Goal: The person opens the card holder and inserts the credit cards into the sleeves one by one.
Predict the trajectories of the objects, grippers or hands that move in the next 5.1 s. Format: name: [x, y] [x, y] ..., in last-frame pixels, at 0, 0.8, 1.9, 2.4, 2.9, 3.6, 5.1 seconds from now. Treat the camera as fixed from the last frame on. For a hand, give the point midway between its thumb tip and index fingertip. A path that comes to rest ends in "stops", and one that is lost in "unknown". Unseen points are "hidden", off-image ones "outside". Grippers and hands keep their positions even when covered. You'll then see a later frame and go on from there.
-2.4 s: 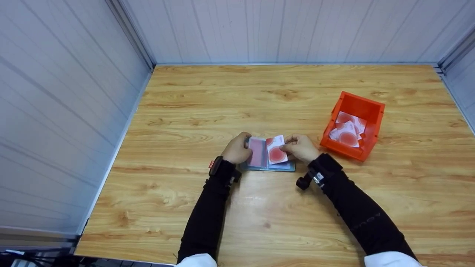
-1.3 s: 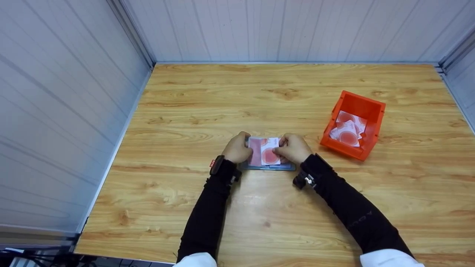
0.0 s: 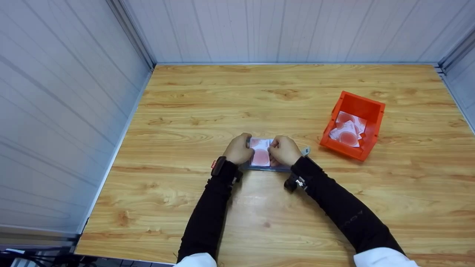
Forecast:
left hand: [248, 141] [252, 142] [264, 156] stops
right hand: [268, 148] [267, 148] [277, 159] [284, 138] [331, 101] [335, 121] [338, 133]

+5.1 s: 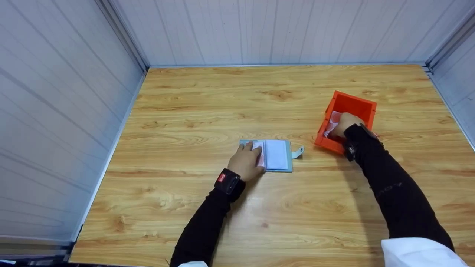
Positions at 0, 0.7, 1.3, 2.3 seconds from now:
white and red credit card: hidden [334, 128] [337, 128] [319, 106]
right hand: [331, 132] [333, 130] [340, 124] [320, 99]

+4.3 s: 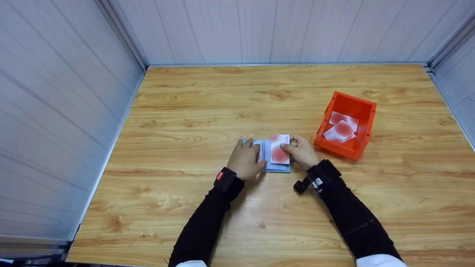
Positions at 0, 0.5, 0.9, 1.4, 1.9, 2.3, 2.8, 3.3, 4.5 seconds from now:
white and red credit card: [280, 149] [279, 149] [279, 149] [265, 145] [255, 149] [255, 151] [257, 151] [258, 153] [269, 154]
left hand: [261, 152] [271, 141] [271, 144] [257, 139] [246, 140] [247, 141] [248, 142] [250, 144] [259, 146]
right hand: [280, 144] [279, 143] [279, 144] [277, 141] [278, 144] [277, 152] [278, 157] stops

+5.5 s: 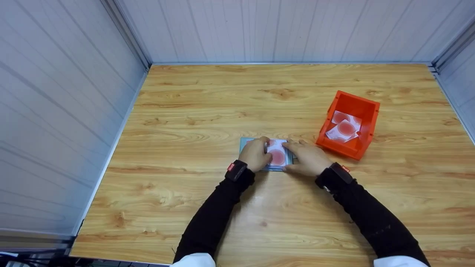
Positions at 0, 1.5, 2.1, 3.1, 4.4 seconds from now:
right hand: [281, 154] [326, 109] [332, 117] [338, 132] [345, 115]

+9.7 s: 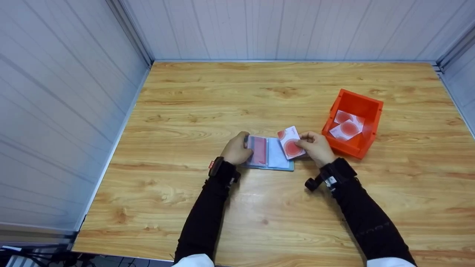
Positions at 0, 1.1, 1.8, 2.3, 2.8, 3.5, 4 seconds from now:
white and red credit card: [291, 142] [274, 150] [266, 151] [262, 150] stops
left hand: [246, 140] [247, 141] [247, 141] [248, 140] [249, 140] [250, 141] [258, 147]
right hand: [294, 139] [276, 148] [270, 150] stops

